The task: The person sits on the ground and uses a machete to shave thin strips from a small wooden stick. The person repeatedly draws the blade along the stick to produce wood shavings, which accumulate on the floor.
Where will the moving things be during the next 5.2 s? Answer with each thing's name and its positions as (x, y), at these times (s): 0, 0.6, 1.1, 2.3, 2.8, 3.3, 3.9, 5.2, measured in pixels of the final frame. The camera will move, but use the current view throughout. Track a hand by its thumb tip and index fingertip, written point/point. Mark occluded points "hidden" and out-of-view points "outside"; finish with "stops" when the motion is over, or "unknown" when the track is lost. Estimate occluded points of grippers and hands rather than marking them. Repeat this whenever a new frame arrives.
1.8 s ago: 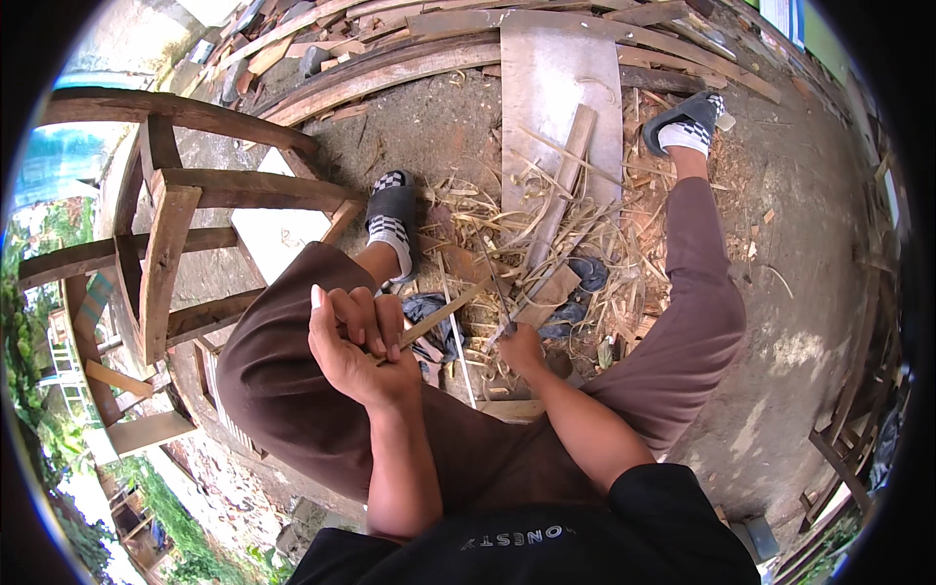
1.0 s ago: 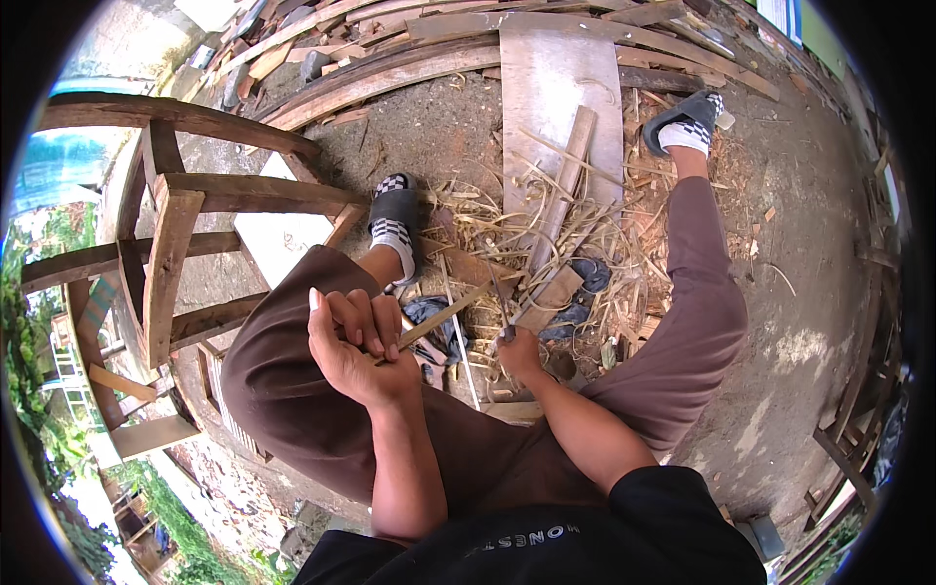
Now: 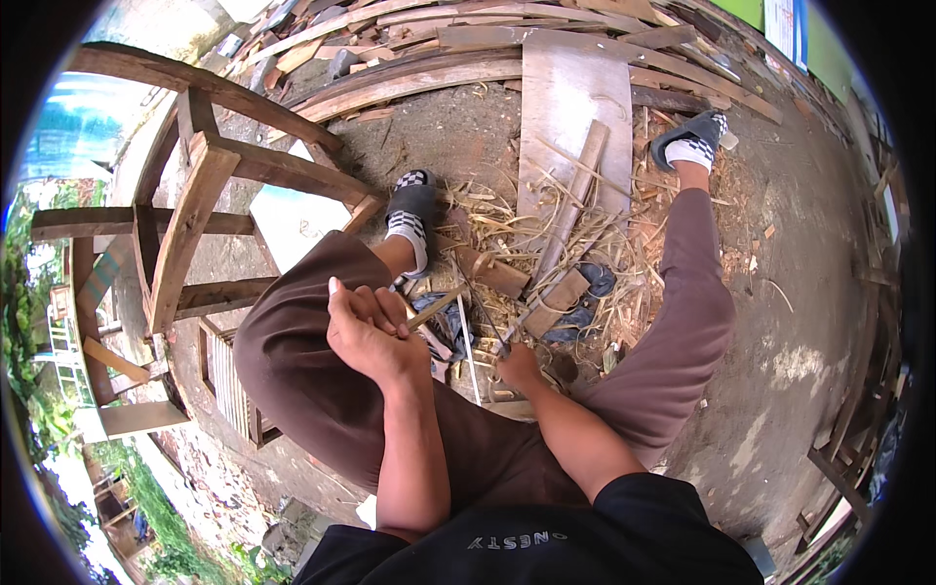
thin wooden stick: (437, 307) (420, 306) (422, 306) (568, 256) (645, 293) (641, 323) (585, 173) (450, 314)
machete with wooden handle: (484, 310) (497, 295) (502, 300) (771, 319) (799, 405) (799, 398) (783, 369) (576, 295)
left hand: (326, 283)/(359, 329) (302, 287)/(335, 325) (301, 285)/(339, 318) (161, 183)/(197, 214) (235, 120)/(277, 131) (661, 351)/(651, 326) (605, 202)/(611, 185) (449, 324)/(452, 307)
right hand: (501, 358)/(504, 356) (516, 351)/(523, 351) (521, 355)/(527, 351) (743, 305)/(741, 270) (791, 363)/(791, 340) (771, 356)/(779, 339) (749, 338)/(752, 299) (544, 322)/(537, 317)

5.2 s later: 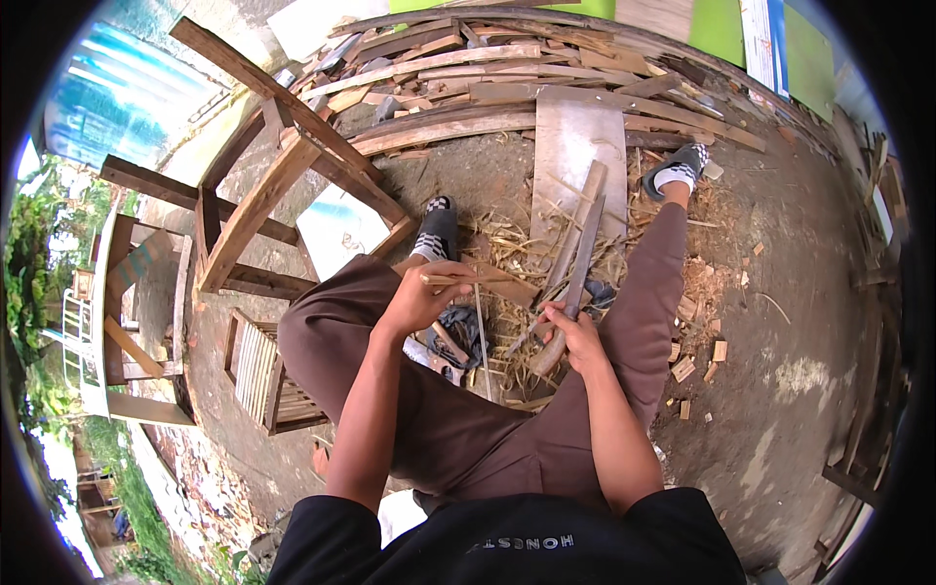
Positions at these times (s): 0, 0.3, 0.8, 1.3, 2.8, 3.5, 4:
thin wooden stick: (471, 279) (460, 271) (470, 277) (461, 280) (448, 285) (454, 283) (445, 282)
machete with wooden handle: (576, 287) (571, 278) (564, 288) (524, 288) (434, 283) (458, 301) (478, 300)
left hand: (470, 287)/(473, 275) (441, 270)/(440, 256) (450, 274)/(448, 273) (426, 272)/(433, 270) (436, 294)/(425, 287) (443, 295)/(431, 289) (435, 290)/(425, 285)
right hand: (549, 308)/(543, 308) (545, 306)/(540, 307) (542, 313)/(537, 314) (520, 332)/(518, 338) (486, 337)/(493, 357) (497, 340)/(499, 354) (498, 333)/(505, 350)

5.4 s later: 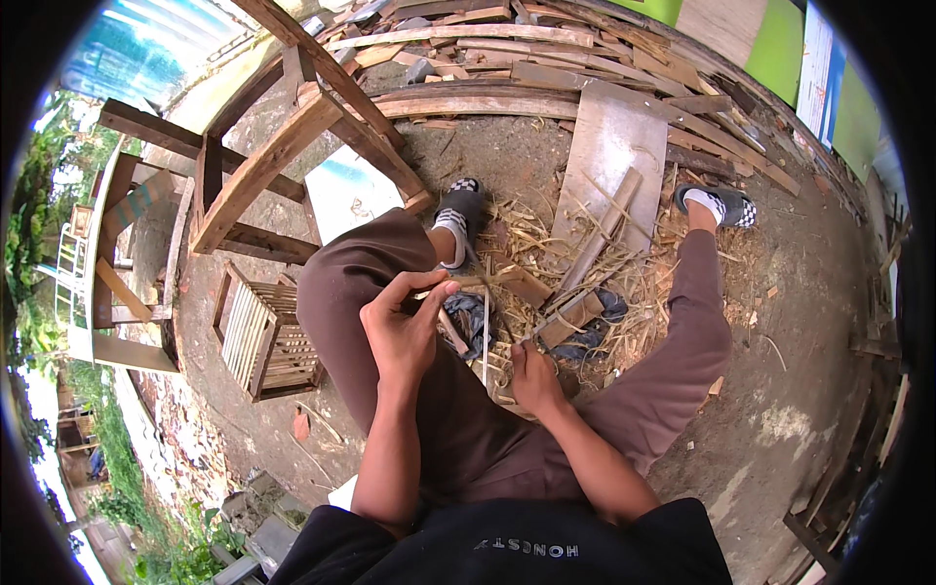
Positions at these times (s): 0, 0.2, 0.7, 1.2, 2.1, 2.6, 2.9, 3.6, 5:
thin wooden stick: (468, 281) (467, 281) (469, 289) (468, 298) (470, 303) (465, 301) (472, 300) (473, 298) (486, 295)
machete with wooden handle: (494, 304) (499, 292) (506, 298) (504, 307) (479, 297) (496, 293) (444, 298) (463, 301) (523, 300)
left hand: (449, 286)/(442, 277) (440, 283)/(433, 275) (445, 294)/(435, 287) (446, 314)/(436, 308) (398, 250)/(422, 305) (377, 263)/(403, 311) (383, 270)/(411, 319) (389, 271)/(416, 321) (392, 267)/(417, 316)
right hand: (516, 346)/(519, 353) (520, 342)/(526, 353) (519, 340)/(527, 349) (515, 341)/(521, 356) (506, 340)/(515, 344) (512, 330)/(521, 343) (472, 346)/(485, 343) (494, 341)/(501, 336) (531, 341)/(538, 344)

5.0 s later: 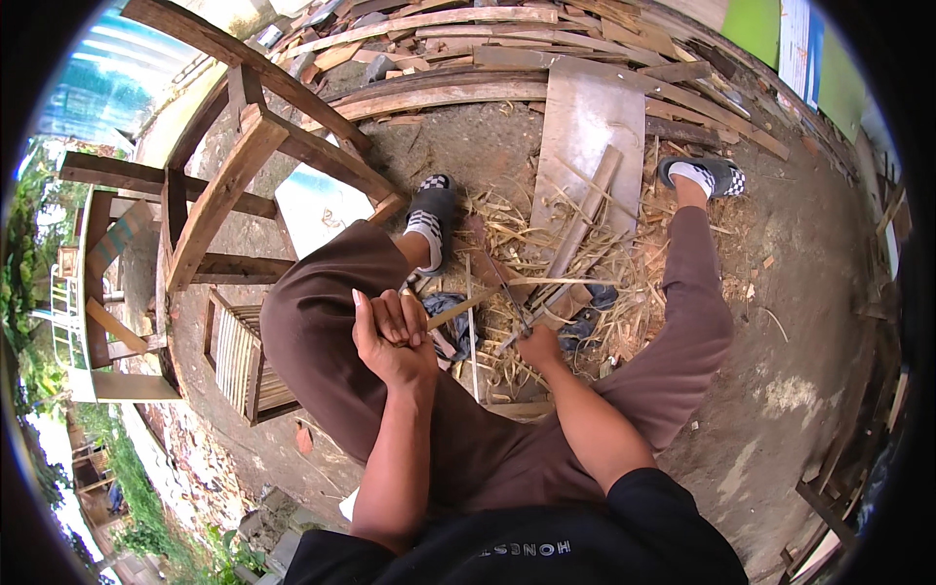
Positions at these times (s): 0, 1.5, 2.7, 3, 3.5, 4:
thin wooden stick: (455, 310) (437, 346) (445, 347) stops
machete with wooden handle: (507, 294) (495, 335) (422, 337) (418, 339) (412, 346) (435, 325)
left hand: (352, 292)/(385, 340) (377, 313)/(417, 355) (377, 326)/(361, 291) (388, 321)/(365, 289) (386, 324)/(375, 289) (381, 322)/(381, 288)
right hand: (519, 337)/(528, 338) (508, 366)/(512, 373) (470, 406)/(480, 416) (468, 418)/(477, 423) (468, 419)/(477, 426) (472, 404)/(482, 413)

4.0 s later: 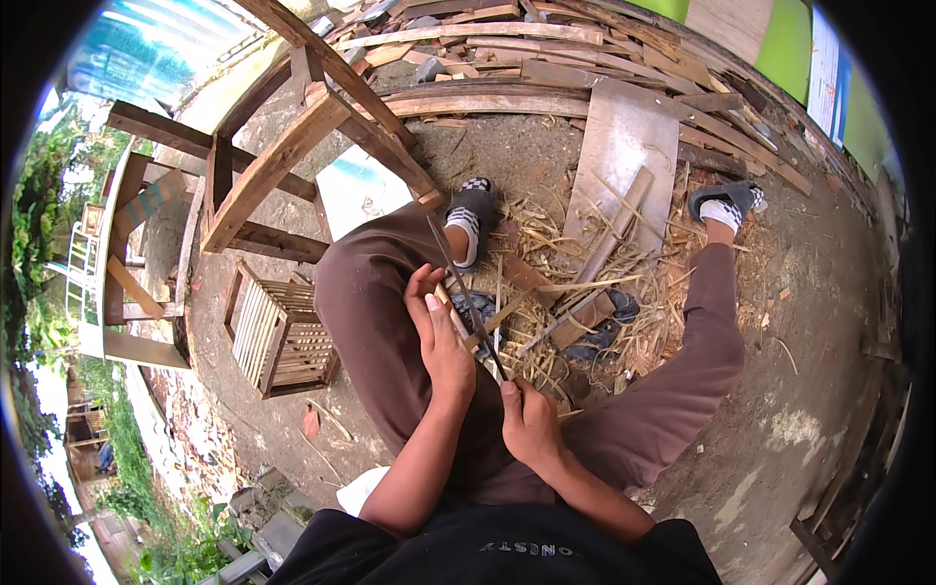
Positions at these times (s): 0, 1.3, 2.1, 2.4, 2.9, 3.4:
thin wooden stick: (484, 331) (480, 331) (483, 327) (482, 326) (495, 304) (489, 298)
machete with wooden handle: (472, 310) (482, 322) (468, 297) (521, 313) (514, 305) (509, 314)
left hand: (426, 296)/(428, 266) (426, 296)/(429, 272) (426, 296)/(429, 275) (424, 292)/(426, 273) (419, 294)/(448, 338) (406, 287)/(440, 331)
right hand: (501, 388)/(506, 402) (514, 369)/(517, 382) (506, 358)/(507, 365) (524, 346)/(527, 358) (520, 353)/(529, 363) (528, 355)/(535, 357)

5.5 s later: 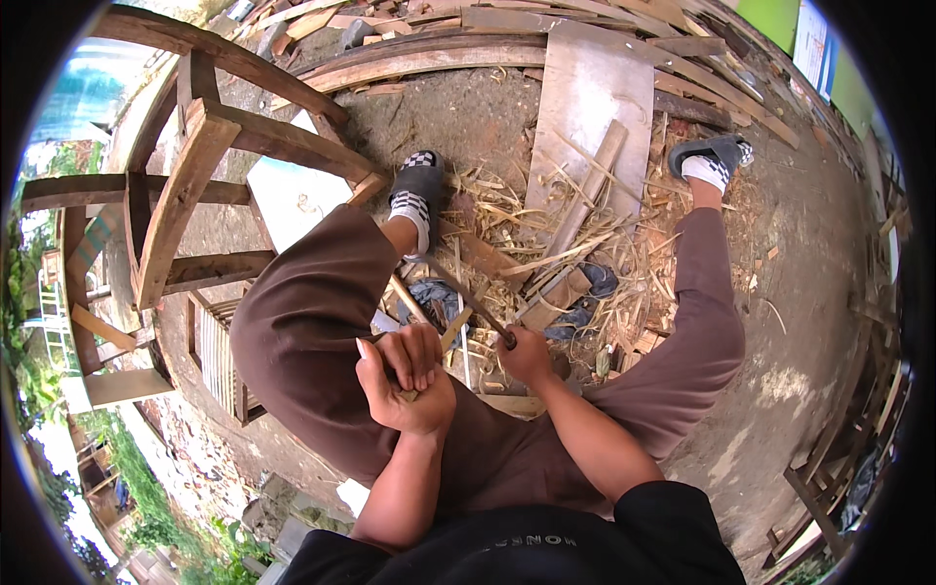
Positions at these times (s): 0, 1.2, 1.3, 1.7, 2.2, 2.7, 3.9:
thin wooden stick: (453, 329) (470, 334) (463, 338) (445, 355) (451, 353) (457, 322) (456, 284)
machete with wooden handle: (474, 303) (502, 295) (518, 289) (531, 292) (462, 307) (443, 319) (478, 322)
left hand: (352, 341)/(401, 388) (370, 335)/(424, 375) (355, 334)/(411, 373) (348, 353)/(398, 381) (357, 355)/(406, 390) (361, 368)/(415, 410) (324, 350)/(395, 404)
right hand: (501, 341)/(508, 339) (519, 334)/(525, 330) (540, 331)/(550, 327) (568, 332)/(574, 331) (486, 346)/(502, 359) (495, 355)/(505, 369) (496, 337)/(502, 347)

